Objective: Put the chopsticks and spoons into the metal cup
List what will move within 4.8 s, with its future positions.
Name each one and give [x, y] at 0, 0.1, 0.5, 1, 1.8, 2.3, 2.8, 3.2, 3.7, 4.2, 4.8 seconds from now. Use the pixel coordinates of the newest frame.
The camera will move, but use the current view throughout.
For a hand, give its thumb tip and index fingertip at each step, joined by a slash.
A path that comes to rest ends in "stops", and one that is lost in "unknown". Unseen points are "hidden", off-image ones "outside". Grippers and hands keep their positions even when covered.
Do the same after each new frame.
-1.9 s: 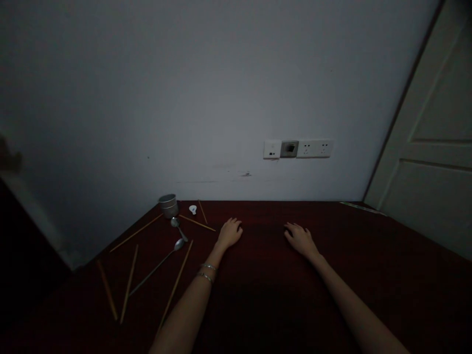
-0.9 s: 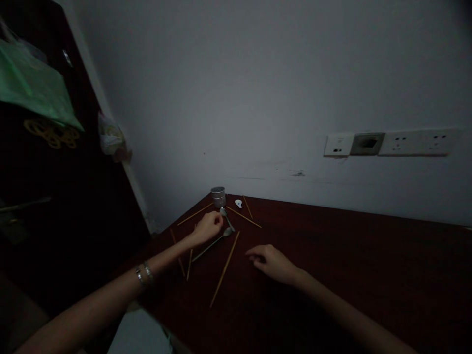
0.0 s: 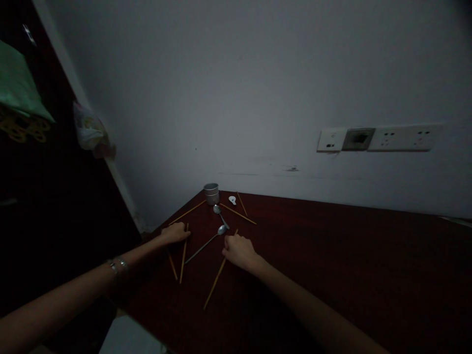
wooden chopstick: [184, 253] [184, 253] [182, 240] [245, 224] [306, 230] [305, 241] [301, 251] [294, 256] [298, 259] [298, 258] [295, 263]
wooden chopstick: [221, 268] [221, 269] [225, 272] [270, 240] [313, 235] [310, 242] [310, 253] [307, 260] [304, 259] [303, 261] [301, 265]
left hand: [190, 233]/[183, 235] [191, 233]/[184, 234] [192, 219]/[186, 224] [246, 200]/[244, 206] [297, 205]/[295, 211] [300, 216]/[297, 223] [297, 220]/[291, 226] [294, 226]/[291, 234] [303, 226]/[295, 236] [301, 225]/[293, 234] [293, 232]/[289, 238]
right hand: [225, 250]/[226, 249] [225, 251]/[226, 249] [227, 252]/[226, 249] [267, 221]/[272, 214] [300, 219]/[297, 222] [299, 222]/[298, 228] [296, 230]/[299, 236] [292, 236]/[296, 242] [292, 235]/[295, 245] [292, 239]/[295, 245] [293, 239]/[300, 249]

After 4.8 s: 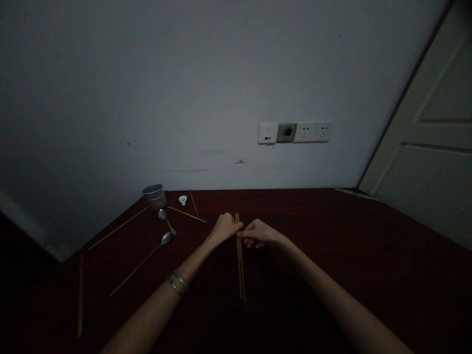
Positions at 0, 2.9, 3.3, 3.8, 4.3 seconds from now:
light wooden chopstick: hidden hidden [122, 166] [232, 200] [244, 214]
light wooden chopstick: hidden [185, 213] [219, 187] [243, 200] [247, 214]
right hand: [237, 233]/[244, 241] [191, 215]/[193, 216] [220, 190]/[219, 193] [243, 202]/[243, 205] [247, 215]/[246, 217]

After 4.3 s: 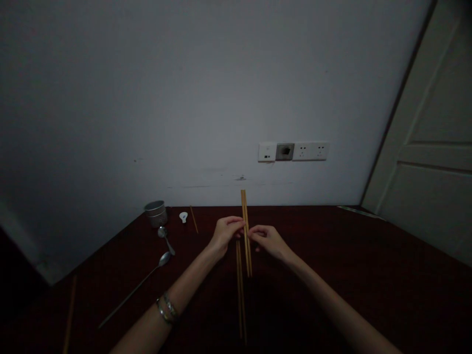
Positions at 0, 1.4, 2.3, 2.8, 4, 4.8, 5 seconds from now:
light wooden chopstick: [246, 233] [254, 254] [259, 289] [258, 297] [251, 294] stops
light wooden chopstick: [248, 233] [257, 254] [261, 289] [260, 297] [253, 294] stops
left hand: [246, 223]/[245, 222] [258, 241]/[256, 238] [221, 223]/[221, 225] [219, 227]/[219, 228] [219, 232]/[220, 233] [134, 229]/[130, 237] [93, 258]/[82, 270]
right hand: [248, 234]/[247, 236] [254, 225]/[254, 228] [251, 258]/[254, 259] [251, 265]/[255, 269] [245, 261]/[253, 267] [213, 222]/[213, 224] [201, 222]/[201, 223]

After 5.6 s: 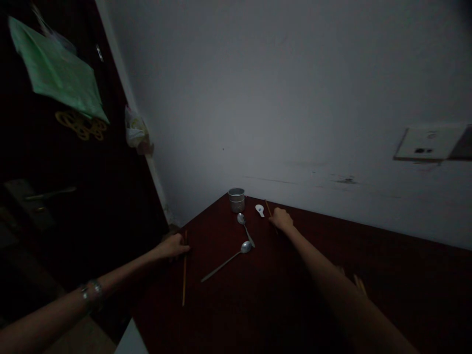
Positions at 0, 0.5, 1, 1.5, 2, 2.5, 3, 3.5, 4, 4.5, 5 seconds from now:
brown wooden chopstick: [184, 268] [182, 268] [219, 245] [329, 258] [362, 264] [361, 264] [407, 298] [433, 334] outside outside outside
brown wooden chopstick: [271, 216] [271, 216] [286, 212] [342, 253] [370, 265] [368, 266] [413, 300] [440, 338] outside outside outside
left hand: [190, 248]/[181, 255] [189, 245]/[181, 251] [224, 217]/[219, 226] [313, 221]/[309, 230] [344, 228]/[342, 232] [351, 240]/[344, 237] [401, 276]/[394, 270] [429, 303]/[423, 302] [387, 274]/[385, 281] [339, 251]/[339, 255] [336, 253]/[335, 257]
right hand: [270, 220]/[273, 216] [270, 219]/[273, 217] [286, 212]/[287, 222] [333, 254]/[334, 261] [358, 264]/[363, 272] [357, 266]/[362, 275] [403, 254]/[391, 254] [407, 257]/[397, 262] [402, 277]/[409, 291] [389, 303]/[403, 319] [382, 302]/[401, 317]

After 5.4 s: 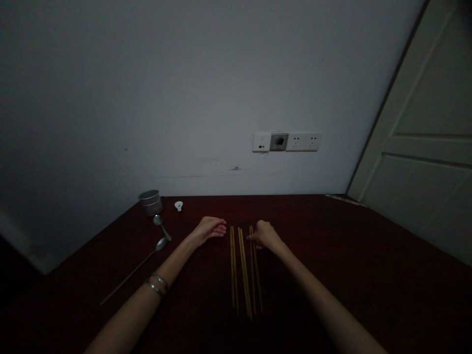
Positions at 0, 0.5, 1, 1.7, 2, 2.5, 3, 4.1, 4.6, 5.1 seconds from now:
long metal spoon: [137, 268] [137, 268] [137, 268] [137, 268] [137, 268] [138, 266] [199, 252] [258, 249] [260, 254] [261, 259]
left hand: [225, 221]/[226, 224] [225, 222]/[226, 225] [218, 206]/[220, 209] [143, 260]/[141, 263] [147, 259]/[145, 261] [149, 255]/[149, 258] [205, 253]/[205, 253] [220, 245]/[224, 238] [211, 236]/[210, 239] [210, 235]/[210, 239]
right hand: [248, 239]/[253, 239] [246, 239]/[251, 241] [245, 229]/[252, 238] [233, 233]/[239, 242] [237, 234]/[240, 241] [240, 231]/[243, 238] [227, 229]/[227, 238] [250, 226]/[251, 231] [255, 232]/[258, 239] [254, 241]/[259, 245]

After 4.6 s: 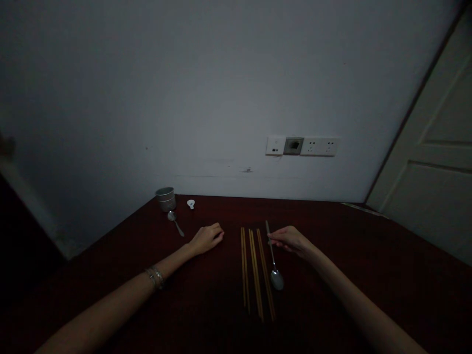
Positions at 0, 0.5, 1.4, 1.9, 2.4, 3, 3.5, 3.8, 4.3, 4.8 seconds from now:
short metal spoon: [176, 223] [176, 223] [178, 229] [179, 223] [179, 217] [246, 210] [265, 223] [270, 228] [285, 249] [284, 257]
left hand: [223, 234]/[222, 238] [222, 234]/[222, 238] [189, 223]/[196, 219] unknown
right hand: [267, 234]/[271, 241] [266, 243]/[271, 248] [275, 232]/[278, 240] [276, 233]/[279, 241] [276, 233]/[278, 241] [270, 203]/[267, 207] [270, 202]/[267, 201] [273, 203]/[271, 207] [280, 226]/[281, 229] [278, 235]/[281, 238]

